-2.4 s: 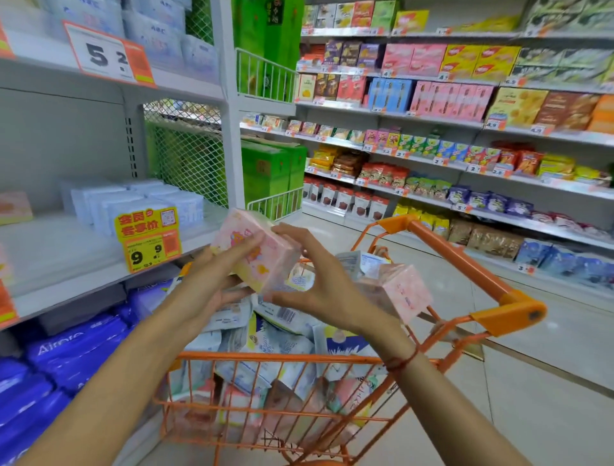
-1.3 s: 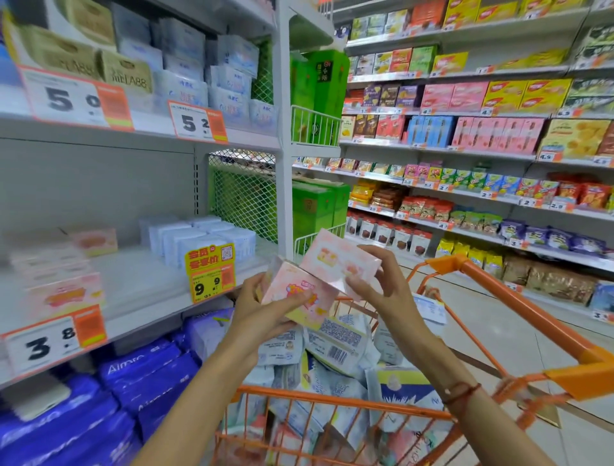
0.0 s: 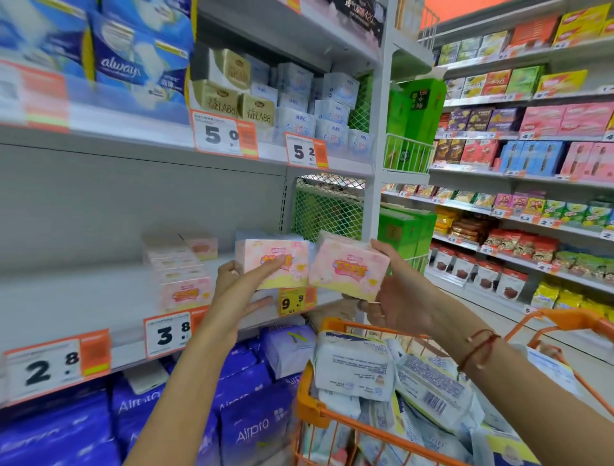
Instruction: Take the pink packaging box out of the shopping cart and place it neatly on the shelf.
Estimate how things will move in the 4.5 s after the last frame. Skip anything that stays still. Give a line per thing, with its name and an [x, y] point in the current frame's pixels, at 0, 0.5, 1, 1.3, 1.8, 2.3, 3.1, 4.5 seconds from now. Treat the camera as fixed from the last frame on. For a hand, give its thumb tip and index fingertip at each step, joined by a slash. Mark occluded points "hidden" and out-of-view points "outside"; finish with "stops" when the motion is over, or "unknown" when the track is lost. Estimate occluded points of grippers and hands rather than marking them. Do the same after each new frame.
pink packaging box: [275, 263] [217, 251] [135, 252] [122, 261] [135, 254] [134, 252] [231, 233] [216, 260]
pink packaging box: [348, 266] [271, 247] [225, 243] [217, 257] [207, 252] [206, 251] [207, 246] [207, 246]
left hand: [283, 262]/[266, 258] [238, 246]/[196, 248] [150, 243]/[113, 253] [134, 260]/[96, 260] [146, 254]/[114, 254] [143, 250]/[114, 252] [173, 232]/[180, 220] [169, 252]/[173, 251]
right hand: [367, 243]/[345, 280] [287, 229]/[276, 251] [215, 244]/[237, 232] [220, 265]/[228, 242] [215, 256]/[204, 241] [209, 257]/[202, 240] [237, 241]/[233, 215] [222, 268]/[214, 245]

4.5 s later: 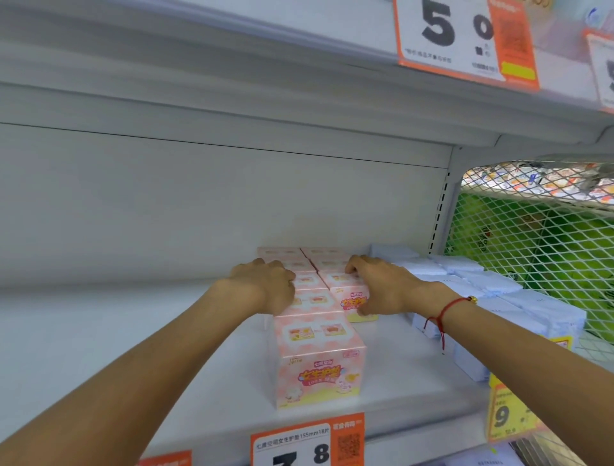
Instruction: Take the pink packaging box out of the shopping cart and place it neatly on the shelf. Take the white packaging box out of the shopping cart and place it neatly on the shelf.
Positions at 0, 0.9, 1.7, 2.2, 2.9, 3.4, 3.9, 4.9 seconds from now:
white pack with yellow stripe: hidden hidden hidden hidden outside [135, 362] [33, 323] [76, 301]
left hand: [289, 279]/[292, 276] outside unknown
right hand: [359, 307]/[346, 269] outside unknown

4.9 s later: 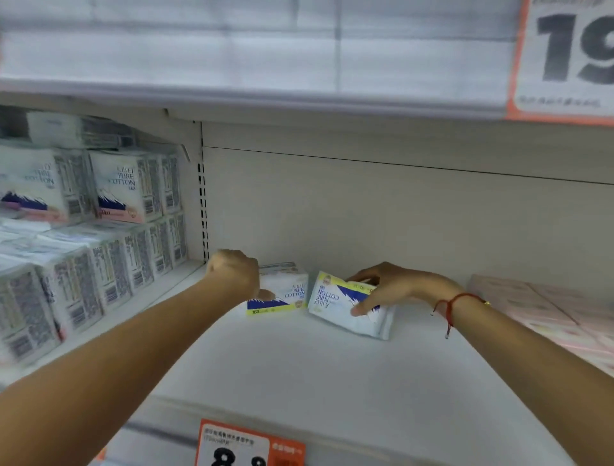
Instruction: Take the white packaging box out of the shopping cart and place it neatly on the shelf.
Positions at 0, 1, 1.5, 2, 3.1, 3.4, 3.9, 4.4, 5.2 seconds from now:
white pack with yellow stripe: [276, 291] [282, 282] [295, 274] [299, 273] [304, 274] [303, 272] [292, 266] stops
white pack with yellow stripe: [351, 305] [346, 292] [344, 279] stops
left hand: [279, 286]/[244, 273] [265, 274]/[281, 249] [287, 269]/[298, 247] [293, 267]/[302, 247] [295, 269]/[304, 247] [300, 280]/[306, 249] [382, 361]/[385, 333] outside unknown
right hand: [349, 312]/[343, 286] [340, 278]/[318, 231] [352, 275]/[346, 264] [341, 277]/[345, 263] [344, 276]/[349, 259] [358, 281]/[358, 260] [564, 413]/[550, 415] unknown

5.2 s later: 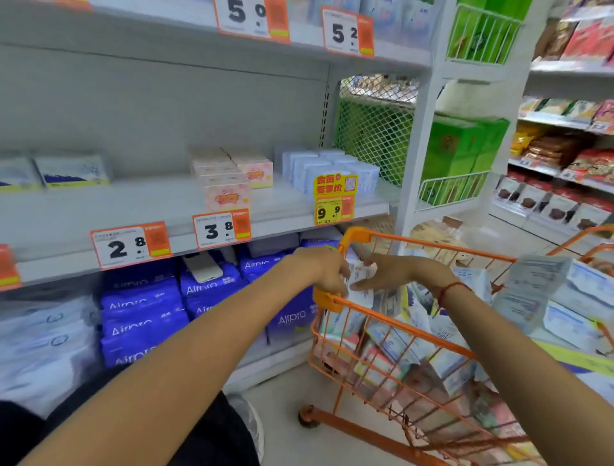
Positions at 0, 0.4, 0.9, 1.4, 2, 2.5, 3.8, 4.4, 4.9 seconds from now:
white pack with yellow stripe: [359, 282] [327, 293] [314, 309] [310, 298] [316, 282] [289, 240] outside outside outside
white pack with yellow stripe: [400, 322] [400, 322] [400, 322] [361, 317] [397, 289] [344, 200] [19, 154] [41, 159] [26, 160]
left hand: [352, 291]/[351, 270] [331, 280]/[321, 271] [346, 284]/[317, 258] [327, 274]/[319, 270] [328, 254]/[322, 255] [275, 213]/[261, 199] outside outside outside
right hand: [348, 285]/[367, 265] [347, 286]/[347, 272] [328, 267]/[370, 287] [356, 282]/[376, 287] [361, 264]/[384, 249] [332, 183]/[356, 188] [78, 202]/[61, 165] [97, 165]/[79, 147] [77, 180]/[58, 162]

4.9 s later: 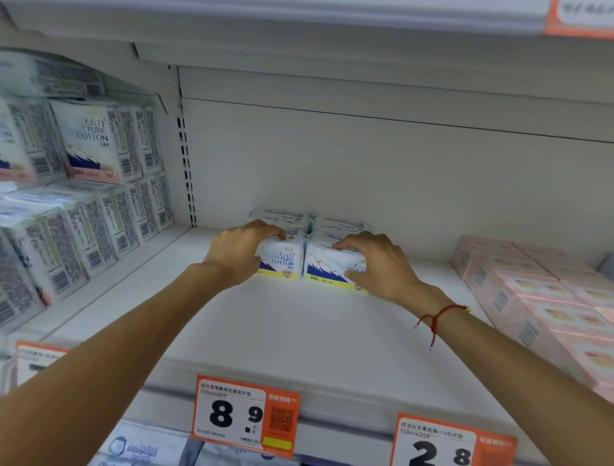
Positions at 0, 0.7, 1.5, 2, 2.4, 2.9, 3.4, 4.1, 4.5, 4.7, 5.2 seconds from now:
white pack with orange stripe: hidden hidden hidden hidden hidden hidden outside [134, 246] [143, 236] stops
white pack with orange stripe: hidden hidden hidden hidden hidden hidden [143, 341] [179, 219] [185, 182] [182, 173] [199, 220]
right hand: [347, 268]/[335, 243] [340, 272]/[336, 226] unknown

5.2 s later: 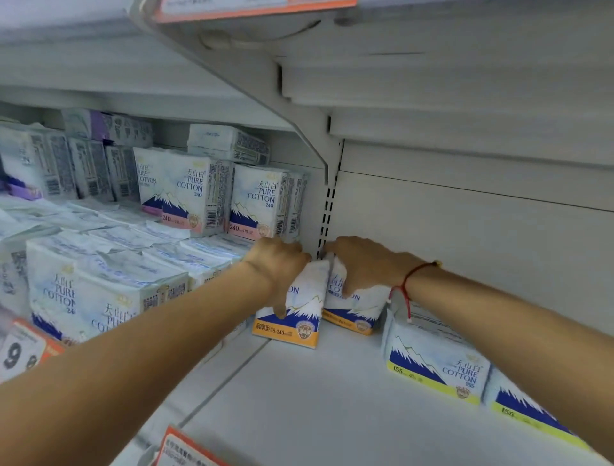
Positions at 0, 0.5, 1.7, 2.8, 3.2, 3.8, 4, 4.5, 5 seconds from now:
white pack with orange stripe: [293, 303] [314, 287] [321, 277] [299, 328] stops
white pack with orange stripe: [353, 298] [354, 294] [366, 289] [411, 376] stops
left hand: [287, 310]/[306, 257] [294, 275]/[317, 239] [317, 293]/[325, 261] unknown
right hand: [341, 296]/[324, 255] [355, 290]/[351, 250] [371, 282]/[358, 242] unknown

